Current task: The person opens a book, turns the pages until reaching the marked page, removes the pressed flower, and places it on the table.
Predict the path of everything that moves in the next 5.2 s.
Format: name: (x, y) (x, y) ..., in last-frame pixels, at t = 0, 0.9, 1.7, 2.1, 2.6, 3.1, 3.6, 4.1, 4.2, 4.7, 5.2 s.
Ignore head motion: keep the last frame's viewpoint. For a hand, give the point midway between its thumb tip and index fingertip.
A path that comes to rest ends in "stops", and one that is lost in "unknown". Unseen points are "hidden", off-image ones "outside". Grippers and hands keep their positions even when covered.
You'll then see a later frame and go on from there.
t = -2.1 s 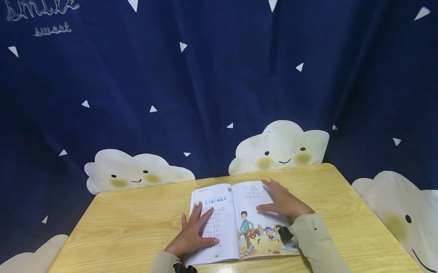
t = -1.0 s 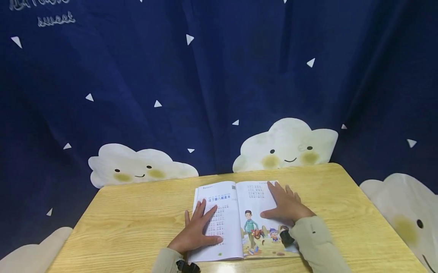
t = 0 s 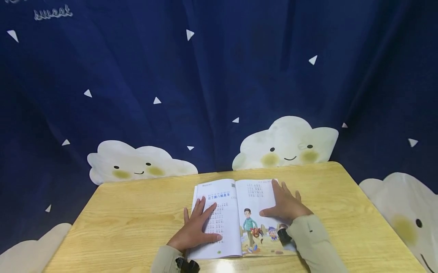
right hand: (268, 196) (267, 194) (264, 188) (268, 182) (275, 172) (274, 176) (273, 177) (257, 188) (254, 190) (241, 201) (234, 209)

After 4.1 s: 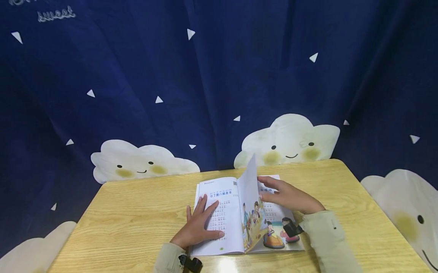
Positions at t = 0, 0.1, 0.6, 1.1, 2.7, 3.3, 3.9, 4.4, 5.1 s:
right hand: (259, 186) (255, 188) (242, 198) (236, 206) (230, 206) (230, 212) (229, 213) (229, 213) (243, 196)

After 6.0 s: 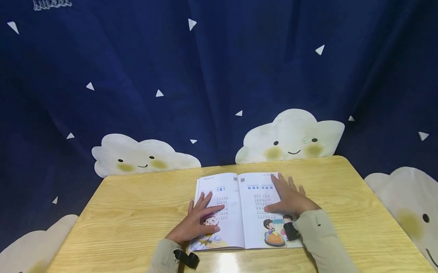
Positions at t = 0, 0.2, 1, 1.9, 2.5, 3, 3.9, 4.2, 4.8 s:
right hand: (269, 191) (270, 191) (271, 191) (269, 187) (268, 184) (267, 186) (276, 169) (275, 175) (273, 170)

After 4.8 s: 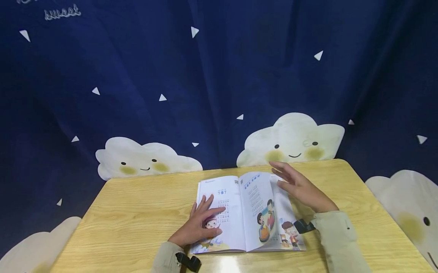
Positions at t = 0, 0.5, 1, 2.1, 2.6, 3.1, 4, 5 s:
right hand: (273, 172) (253, 197) (239, 210) (228, 223) (229, 224) (229, 223) (232, 218) (270, 191)

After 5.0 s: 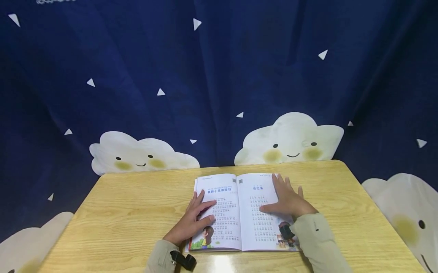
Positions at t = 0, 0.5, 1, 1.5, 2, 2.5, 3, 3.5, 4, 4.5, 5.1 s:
right hand: (268, 191) (268, 193) (267, 193) (268, 192) (266, 188) (266, 183) (270, 171) (268, 171) (265, 171) (240, 196) (224, 212)

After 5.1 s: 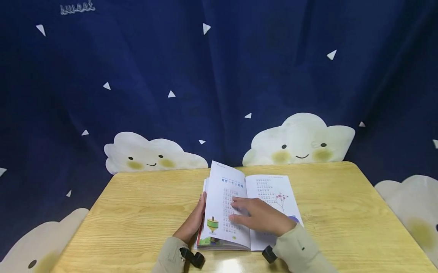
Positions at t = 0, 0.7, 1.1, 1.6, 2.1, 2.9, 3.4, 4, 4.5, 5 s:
pressed pink flower sprig: (281, 199) (281, 199) (281, 199) (281, 199) (281, 199) (281, 199) (282, 200) (280, 200) (288, 195) (311, 193)
right hand: (232, 211) (227, 222) (225, 226) (224, 223) (237, 213) (288, 211) (288, 215) (289, 214) (295, 209) (316, 208)

